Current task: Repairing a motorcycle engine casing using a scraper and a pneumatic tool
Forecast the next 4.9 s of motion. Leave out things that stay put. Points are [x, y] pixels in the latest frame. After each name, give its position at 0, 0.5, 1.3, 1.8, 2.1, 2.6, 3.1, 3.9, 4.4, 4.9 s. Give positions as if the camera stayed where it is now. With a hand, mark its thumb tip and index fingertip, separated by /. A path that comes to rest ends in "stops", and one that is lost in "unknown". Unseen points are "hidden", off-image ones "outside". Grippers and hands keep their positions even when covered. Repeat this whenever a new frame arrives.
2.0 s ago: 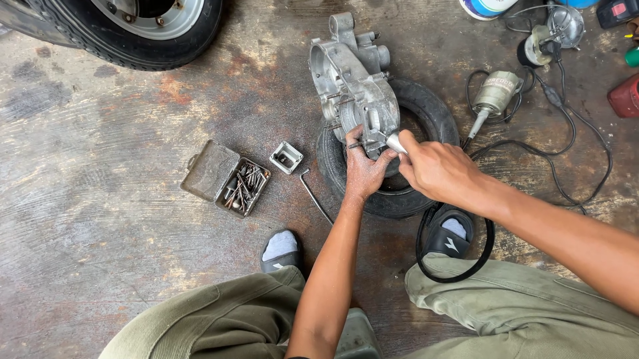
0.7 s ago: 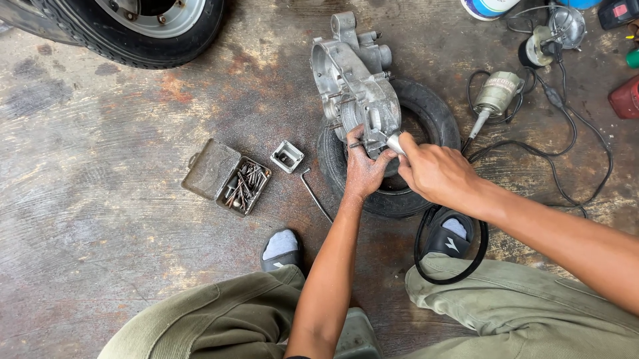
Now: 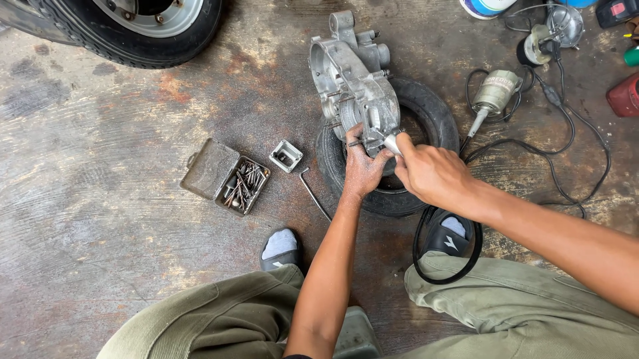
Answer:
silver rotary grinder handpiece with black flexible shaft: [393, 145] [395, 145] [396, 146] [396, 146] [395, 145] [395, 146] [420, 143] [380, 149] stops
left hand: [395, 153]/[367, 130] [396, 152]/[369, 131] [396, 153]/[370, 131] [395, 153]/[369, 132] [395, 152]/[370, 131] [394, 151]/[369, 130] [399, 159]/[367, 131] [385, 159]/[358, 141] [386, 158]/[361, 143] [384, 155]/[361, 145]
right hand: [402, 160]/[405, 157] [401, 162]/[405, 158] [403, 161]/[407, 160] [403, 162]/[407, 159] [402, 162]/[406, 159] [402, 162]/[406, 158] [422, 157]/[428, 137] [374, 154]/[380, 146] stops

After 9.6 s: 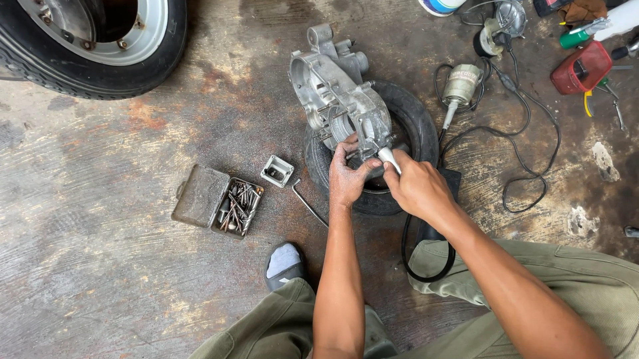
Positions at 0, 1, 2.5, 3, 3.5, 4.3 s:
right hand: [388, 166]/[392, 155] [386, 166]/[391, 157] [385, 166]/[390, 158] [383, 167]/[389, 159] [385, 168]/[390, 160] [384, 170]/[391, 168]

